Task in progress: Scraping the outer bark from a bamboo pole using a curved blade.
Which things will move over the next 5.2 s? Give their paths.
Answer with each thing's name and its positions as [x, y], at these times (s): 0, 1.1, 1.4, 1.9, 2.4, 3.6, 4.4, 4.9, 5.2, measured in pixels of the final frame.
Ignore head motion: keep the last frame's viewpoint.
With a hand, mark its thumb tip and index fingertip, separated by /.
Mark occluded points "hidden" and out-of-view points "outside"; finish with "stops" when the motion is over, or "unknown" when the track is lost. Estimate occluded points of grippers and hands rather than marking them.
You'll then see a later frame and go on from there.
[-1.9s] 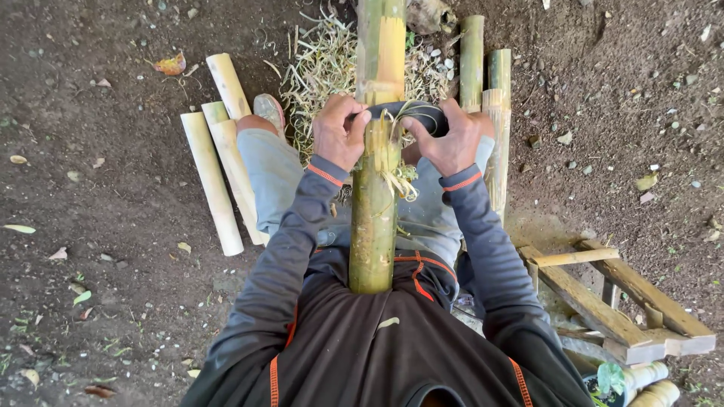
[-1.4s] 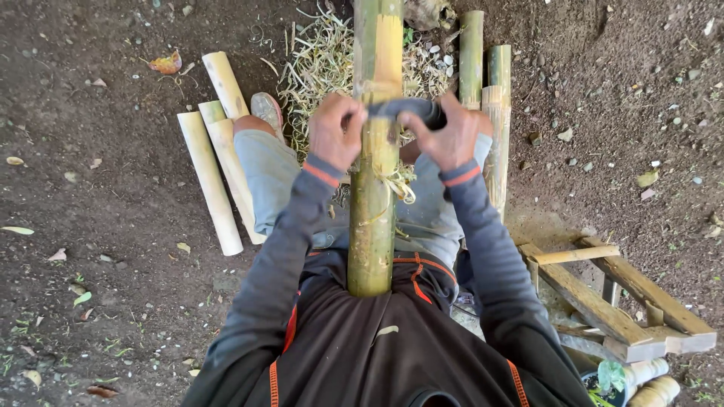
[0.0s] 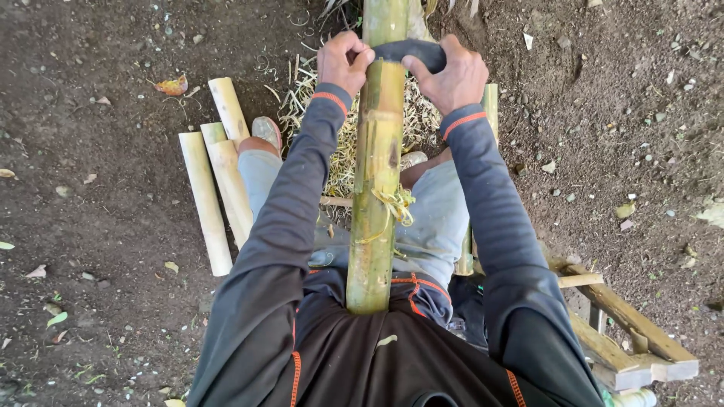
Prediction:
curved blade: [419, 51] [417, 64] [412, 106] [415, 42] [411, 101] [419, 40] [414, 90] [423, 116] [430, 124]
left hand: [370, 53]/[362, 53] [367, 67]/[360, 70] [360, 112]/[353, 116] [366, 46]/[358, 48] [360, 114]/[349, 119] [372, 45]/[364, 48] [365, 98]/[357, 103] [367, 171]/[376, 154] [395, 173]/[390, 156]
right hand: [405, 59]/[441, 57] [404, 72]/[439, 69] [398, 115]/[432, 113] [402, 51]/[438, 43] [399, 114]/[431, 104] [407, 50]/[443, 45] [401, 101]/[433, 95] [420, 126]/[446, 136] [426, 131]/[446, 145]

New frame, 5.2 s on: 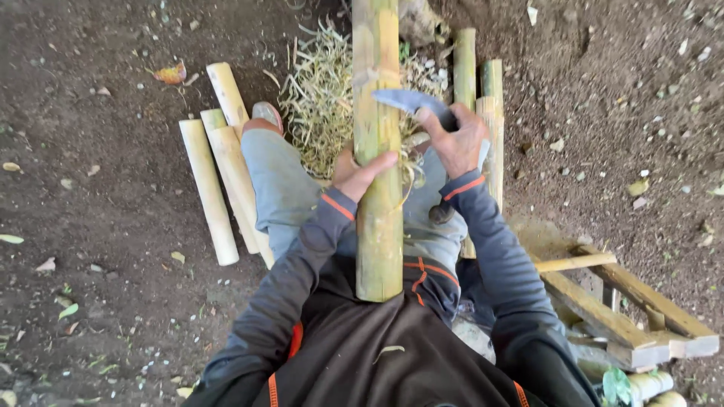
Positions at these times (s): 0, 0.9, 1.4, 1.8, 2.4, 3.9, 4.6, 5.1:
curved blade: [425, 105] [399, 31] [395, 17] [400, 43] [399, 75] [405, 88] [406, 31] [405, 82]
left hand: [389, 157]/[385, 141] [339, 42]/[342, 27] [350, 29]/[344, 26] [353, 55]/[345, 54] [350, 83]/[341, 84] [364, 98]/[353, 100] [362, 37]/[352, 32] [359, 91]/[351, 89]
right hand: [421, 113]/[442, 128] [389, 38]/[426, 39] [382, 29]/[417, 20] [384, 56]/[419, 46] [384, 77]/[418, 72] [390, 100]/[406, 88] [389, 37]/[426, 37] [389, 94]/[420, 93]

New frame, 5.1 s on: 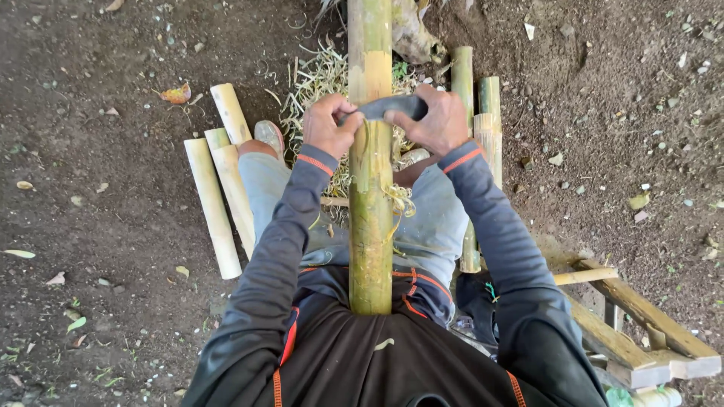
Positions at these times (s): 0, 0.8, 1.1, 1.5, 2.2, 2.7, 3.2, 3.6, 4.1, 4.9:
curved blade: [403, 105] [395, 91] [395, 102] [395, 96] [399, 104] [400, 100] [403, 88] [401, 97] [403, 106] [394, 101]
left hand: [359, 115]/[351, 113] [355, 98]/[352, 93] [354, 106]/[350, 103] [362, 95]/[360, 91] [358, 107]/[354, 105] [356, 105]/[356, 99] [364, 88]/[359, 82] [361, 99]/[355, 94] [363, 108]/[358, 103] [354, 108]/[342, 104]
right hand: [387, 117]/[417, 115] [379, 103]/[409, 94] [381, 110]/[413, 103] [377, 107]/[407, 97] [381, 120]/[407, 101] [384, 114]/[415, 102] [388, 106]/[420, 97] [387, 110]/[417, 98] [388, 121]/[418, 110] [398, 115]/[417, 95]

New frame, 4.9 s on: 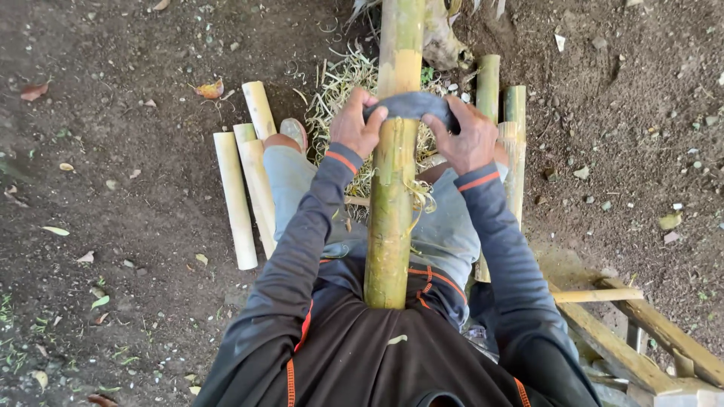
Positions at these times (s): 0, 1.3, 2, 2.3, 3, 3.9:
curved blade: [423, 105] [424, 135] [425, 90] [426, 101] [425, 170] [434, 164]
left hand: [382, 110]/[371, 105] [384, 139]/[371, 135] [385, 91]/[372, 84] [385, 101]/[371, 94] [383, 172]/[371, 167] [393, 164]/[381, 158]
right hand: [425, 120]/[446, 101] [426, 148]/[450, 131] [425, 104]/[446, 91] [423, 114]/[444, 103] [423, 178]/[440, 165] [430, 175]/[446, 164]

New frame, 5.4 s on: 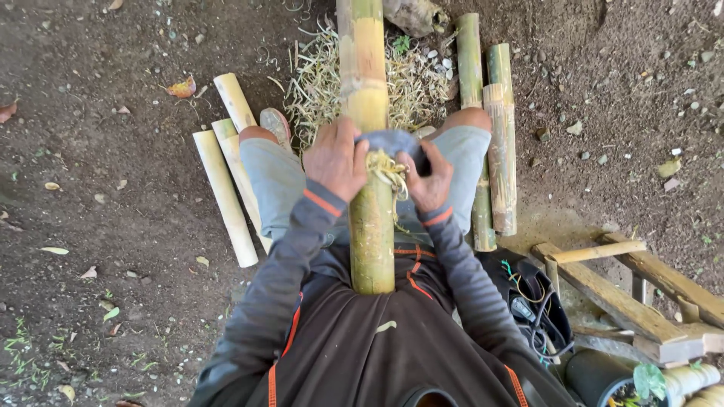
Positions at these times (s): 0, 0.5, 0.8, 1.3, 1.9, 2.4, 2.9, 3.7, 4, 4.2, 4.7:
curved blade: [400, 144] [404, 150] [408, 157] [395, 180] [426, 66] [504, 1] [459, 26] [431, 61] [454, 38] [429, 23] [406, 59]
long green bamboo pole: [366, 124] [366, 124] [366, 124] [366, 124] [366, 124] [366, 124] [354, 145] [366, 142] stops
left hand: [365, 142]/[353, 136] [360, 153]/[348, 149] [370, 157]/[357, 155] [366, 180]/[361, 168] [421, 194]/[415, 193] [440, 228]/[458, 212] [365, 163]/[353, 121] [386, 107]/[362, 88] [386, 98]/[352, 77] [381, 90]/[353, 67] [344, 72]/[318, 45]
right hand: [400, 157]/[414, 150] [409, 166]/[419, 149] [412, 172]/[424, 162] [400, 192]/[405, 192] [438, 92]/[452, 107] [487, 17]/[502, 41] [463, 68]/[469, 80] [437, 91]/[443, 107] [452, 77]/[451, 95] [431, 52]/[430, 64] [412, 69]/[428, 80]

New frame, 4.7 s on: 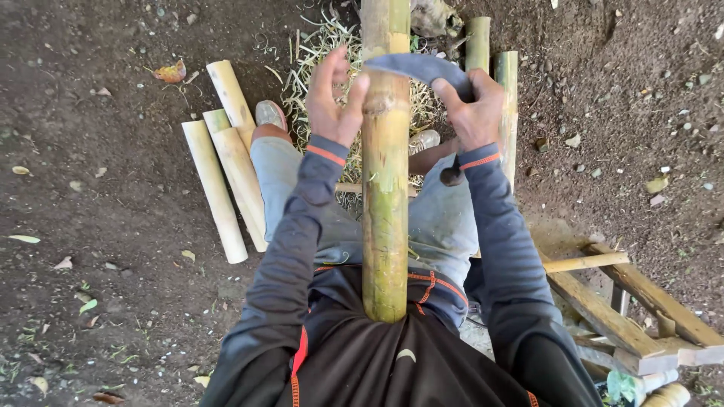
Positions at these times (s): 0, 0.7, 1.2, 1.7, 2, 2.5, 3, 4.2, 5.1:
curved blade: [434, 70] [428, 32] [426, 56] [427, 54] [424, 64] [428, 52] [426, 70] [484, 108] [508, 106]
left hand: [368, 80]/[340, 47] [373, 33]/[364, 30] [373, 55]/[362, 56] [372, 54]/[360, 57] [368, 73]/[363, 76] [367, 69]/[361, 75] [369, 71]/[365, 78] [377, 111]/[374, 66] [399, 158]/[413, 122]
right hand: [440, 82]/[455, 94] [412, 44]/[448, 40] [410, 65]/[448, 70] [413, 66]/[450, 70] [413, 79]/[452, 80] [410, 72]/[451, 69] [415, 80]/[451, 84] [481, 122]/[517, 137] [508, 120]/[534, 146]

